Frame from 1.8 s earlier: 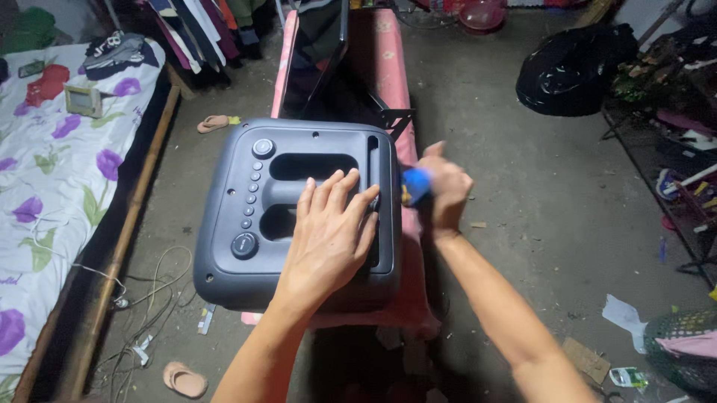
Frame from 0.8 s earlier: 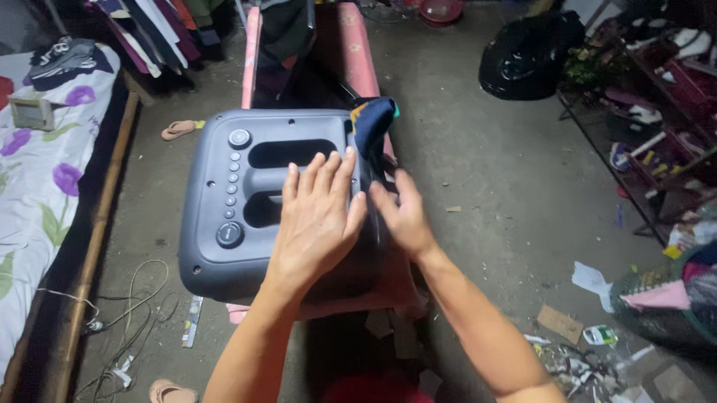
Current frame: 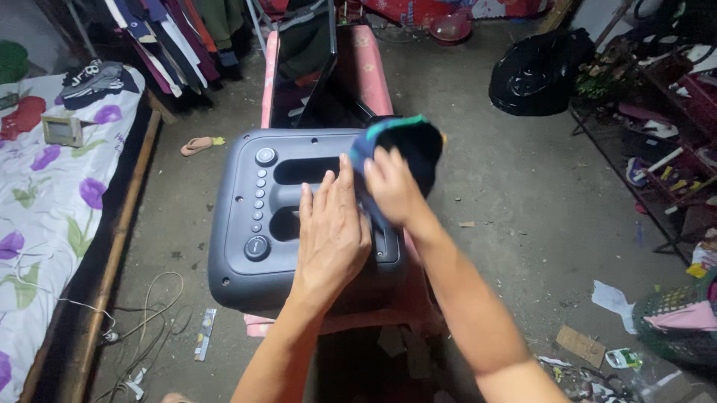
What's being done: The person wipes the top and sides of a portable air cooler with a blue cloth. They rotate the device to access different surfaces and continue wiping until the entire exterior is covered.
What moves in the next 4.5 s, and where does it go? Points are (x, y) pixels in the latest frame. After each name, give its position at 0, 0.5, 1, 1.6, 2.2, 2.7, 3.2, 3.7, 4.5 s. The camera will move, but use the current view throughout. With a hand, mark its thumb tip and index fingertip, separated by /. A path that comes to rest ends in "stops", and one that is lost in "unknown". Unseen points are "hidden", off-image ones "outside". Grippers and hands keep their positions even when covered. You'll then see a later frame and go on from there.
blue cloth with green and orange pattern: (401, 146) (394, 234) (379, 149) (406, 202) (407, 212) (418, 261) (416, 239) (426, 181) (405, 203)
right hand: (369, 164)/(366, 156) (393, 258)/(387, 235) (388, 132)/(373, 130) (411, 188)/(395, 177) (414, 214)/(405, 201) (419, 241)/(408, 244) (423, 234)/(417, 213) (424, 168)/(420, 155) (403, 173)/(389, 152)

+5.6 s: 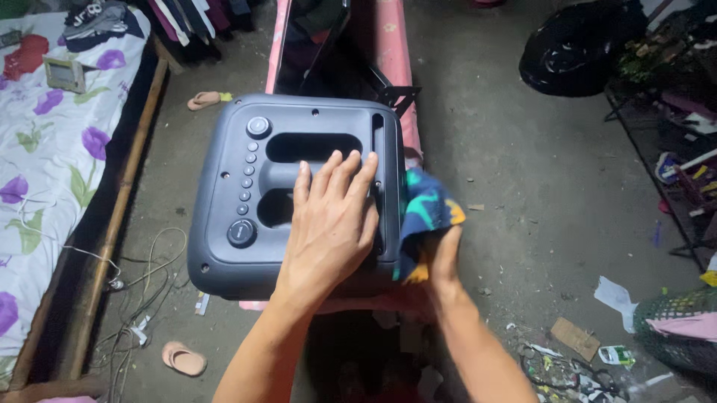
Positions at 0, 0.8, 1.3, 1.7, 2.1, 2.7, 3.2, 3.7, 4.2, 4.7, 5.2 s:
blue cloth with green and orange pattern: (426, 215) (397, 196) (394, 247) (382, 168) (378, 206) (366, 265) (327, 220) (281, 224) (241, 253) (281, 245) (346, 275)
left hand: (370, 208)/(369, 154) (375, 207)/(373, 159) (374, 210)/(366, 153) (321, 209)/(321, 168) (262, 241)/(264, 213) (234, 239)/(207, 200) (205, 251)/(180, 204) (187, 247)/(167, 199) (151, 264)/(192, 214) (139, 266)/(204, 221) (137, 272)/(215, 225)
right hand: (438, 209)/(425, 197) (405, 145)/(394, 108) (408, 252)/(403, 208) (377, 159)/(384, 125) (369, 187)/(375, 172) (346, 247)/(355, 234) (247, 247)/(314, 219) (264, 215)/(285, 197) (218, 289)/(216, 273) (268, 281)/(278, 257) (319, 289)/(324, 262)

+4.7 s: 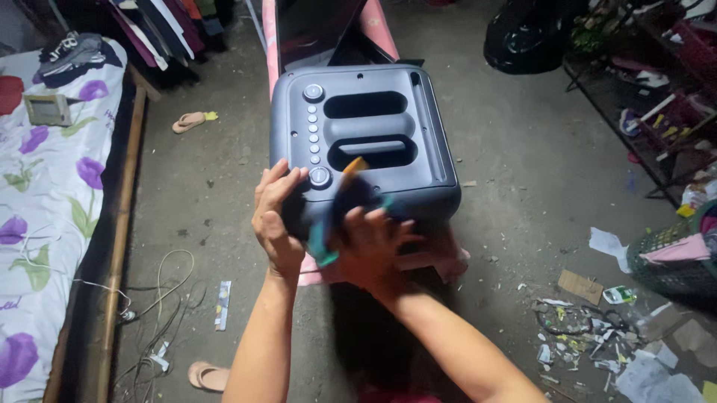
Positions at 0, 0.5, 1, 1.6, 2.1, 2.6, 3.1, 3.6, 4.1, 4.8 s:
dark gray portable air cooler: (364, 157) (364, 157) (364, 157) (364, 157) (364, 157) (364, 157) (361, 163) (386, 169) (372, 182) (372, 182)
blue cloth with green and orange pattern: (342, 210) (413, 224) (440, 219) (476, 213) (481, 190) (459, 161) (445, 109) (437, 81) (363, 125) (376, 86)
left hand: (268, 213)/(302, 176) (269, 217)/(310, 181) (335, 243)/(321, 213) (471, 213)/(447, 172) (481, 176)/(471, 151) (475, 158)/(469, 131) (385, 158)/(378, 127) (326, 132)/(317, 81) (317, 103)/(324, 79) (329, 113)/(321, 78)
right hand: (333, 247)/(342, 221) (388, 243)/(391, 215) (340, 279)/(332, 254) (462, 234)/(465, 206) (474, 217)/(459, 185) (463, 118)/(448, 95) (412, 81)/(400, 63) (426, 103)/(452, 64) (324, 165)/(330, 129) (383, 84)/(386, 62)

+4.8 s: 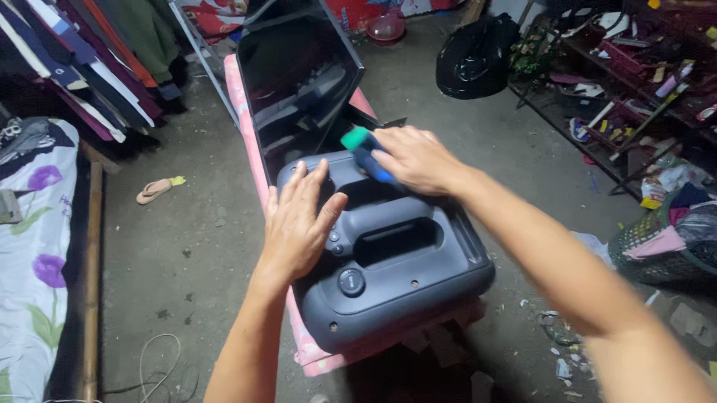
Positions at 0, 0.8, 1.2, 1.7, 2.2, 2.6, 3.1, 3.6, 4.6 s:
blue cloth with green and orange pattern: (372, 154) (385, 135) (370, 142) (363, 197) (345, 206) (388, 224) (376, 229) (462, 174) (385, 275)
left hand: (342, 199)/(322, 162) (320, 201)/(298, 145) (315, 206)/(309, 158) (301, 197)/(299, 157) (295, 205)/(285, 158) (287, 209)/(277, 161) (290, 213)/(281, 165) (293, 212)/(286, 166) (284, 212)/(291, 180)
right hand: (380, 153)/(376, 129) (385, 132)/(392, 139) (361, 169)/(355, 142) (319, 224)/(324, 202) (322, 243)/(318, 210) (354, 247)/(366, 244) (343, 251)/(358, 255) (424, 202)/(421, 199) (331, 330)/(360, 294)

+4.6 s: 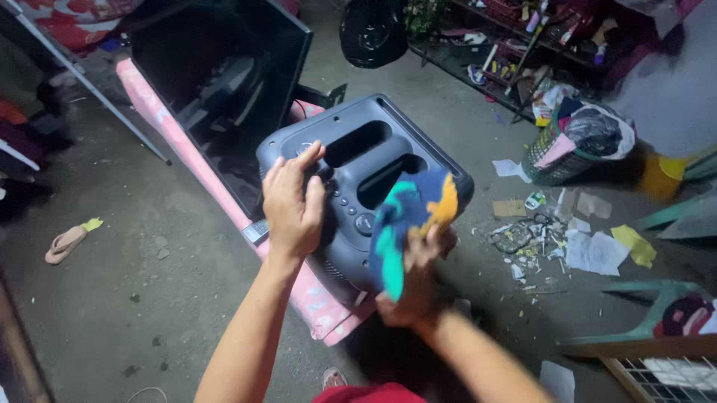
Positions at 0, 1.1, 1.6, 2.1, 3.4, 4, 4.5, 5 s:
dark gray portable air cooler: (361, 193) (361, 193) (378, 198) (406, 213) (381, 187) stops
blue cloth with green and orange pattern: (412, 218) (412, 198) (422, 201) (425, 201) (323, 141) (281, 198) (375, 237) (329, 205)
left hand: (316, 182)/(315, 147) (368, 266)/(368, 240) (401, 291)/(321, 258) (306, 202)/(277, 183) (308, 136)/(300, 125) (258, 200)/(259, 192) (248, 217)/(249, 200) (279, 179)/(277, 154)
right hand: (379, 285)/(396, 243) (407, 209)/(400, 172) (386, 188)/(376, 161) (414, 179)/(423, 154) (346, 152)/(350, 141) (325, 203)/(315, 183) (391, 239)/(411, 223) (316, 203)/(321, 175)

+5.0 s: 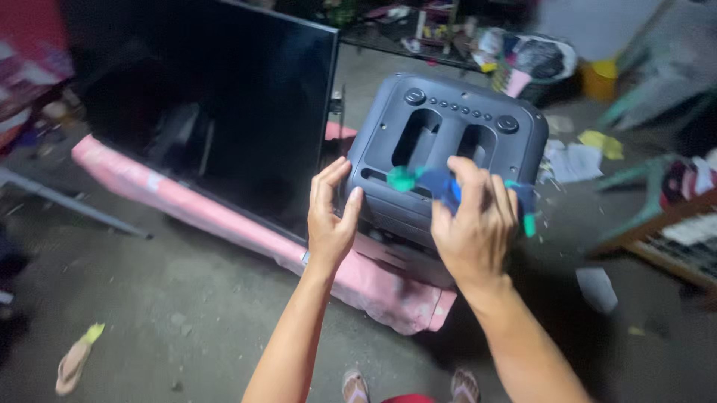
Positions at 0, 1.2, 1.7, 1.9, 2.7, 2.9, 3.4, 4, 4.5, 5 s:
blue cloth with green and orange pattern: (459, 190) (482, 224) (462, 234) (460, 237) (429, 235) (443, 234) (385, 241) (376, 256) (404, 280) (408, 315)
left hand: (359, 189)/(347, 163) (347, 183)/(339, 152) (345, 181)/(344, 157) (343, 181)/(342, 157) (340, 181)/(340, 158) (342, 182)/(341, 163) (318, 179)/(341, 164) (330, 235)/(320, 211) (417, 311)/(418, 291) (406, 306)/(405, 306)
right hand: (435, 195)/(440, 162) (388, 209)/(400, 191) (443, 241)/(444, 230) (389, 231)/(380, 213) (388, 224)/(386, 204) (433, 249)/(431, 229) (351, 236)/(341, 212) (379, 274)/(378, 249) (430, 301)/(423, 283) (414, 309)/(418, 280)

